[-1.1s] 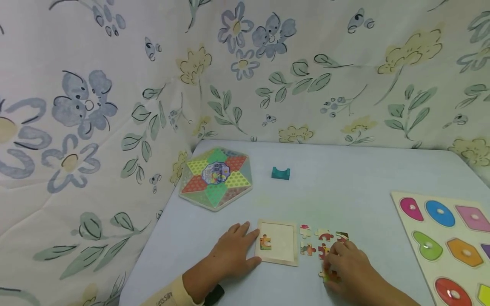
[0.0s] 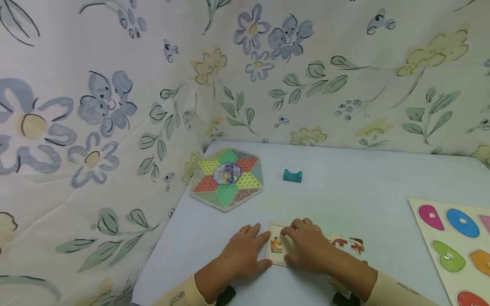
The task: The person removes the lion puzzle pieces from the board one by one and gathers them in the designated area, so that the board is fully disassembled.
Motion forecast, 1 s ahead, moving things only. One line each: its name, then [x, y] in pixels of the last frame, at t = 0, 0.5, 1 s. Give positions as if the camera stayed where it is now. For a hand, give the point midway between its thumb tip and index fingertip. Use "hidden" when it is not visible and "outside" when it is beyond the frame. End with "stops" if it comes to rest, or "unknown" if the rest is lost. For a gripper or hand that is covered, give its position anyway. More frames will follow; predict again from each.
orange and green lion jigsaw piece: [276, 245] [276, 247] [293, 244]
right hand: [283, 249] [276, 253] [294, 247]

